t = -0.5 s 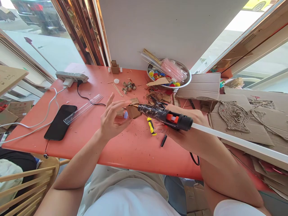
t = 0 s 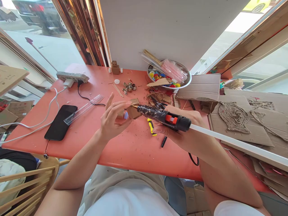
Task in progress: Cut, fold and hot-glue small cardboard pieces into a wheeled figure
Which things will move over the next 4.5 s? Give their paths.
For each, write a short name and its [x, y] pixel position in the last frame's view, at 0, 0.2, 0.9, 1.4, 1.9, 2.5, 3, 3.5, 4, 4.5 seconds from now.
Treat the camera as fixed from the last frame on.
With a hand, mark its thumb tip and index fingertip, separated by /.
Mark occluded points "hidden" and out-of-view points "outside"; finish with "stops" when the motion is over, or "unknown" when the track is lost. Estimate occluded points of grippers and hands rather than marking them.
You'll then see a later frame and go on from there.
left hand: [130, 115]/[130, 106] [130, 114]/[130, 106] [130, 114]/[127, 105] [130, 114]/[127, 106] [129, 115]/[128, 105] [130, 114]/[129, 106] [130, 114]/[127, 105] [131, 114]/[128, 105] [131, 116]/[125, 105] [133, 117]/[123, 102]
right hand: [149, 120]/[164, 126] [148, 121]/[164, 126] [149, 120]/[166, 125] [152, 121]/[172, 126] [148, 123]/[167, 128] [147, 124]/[165, 128] [150, 122]/[168, 127] [148, 124]/[166, 128] [151, 122]/[169, 127] [154, 122]/[170, 126]

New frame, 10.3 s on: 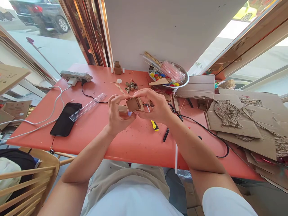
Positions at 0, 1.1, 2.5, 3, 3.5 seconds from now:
left hand: [135, 110]/[126, 99] [138, 110]/[128, 97] [129, 99]/[132, 103] stops

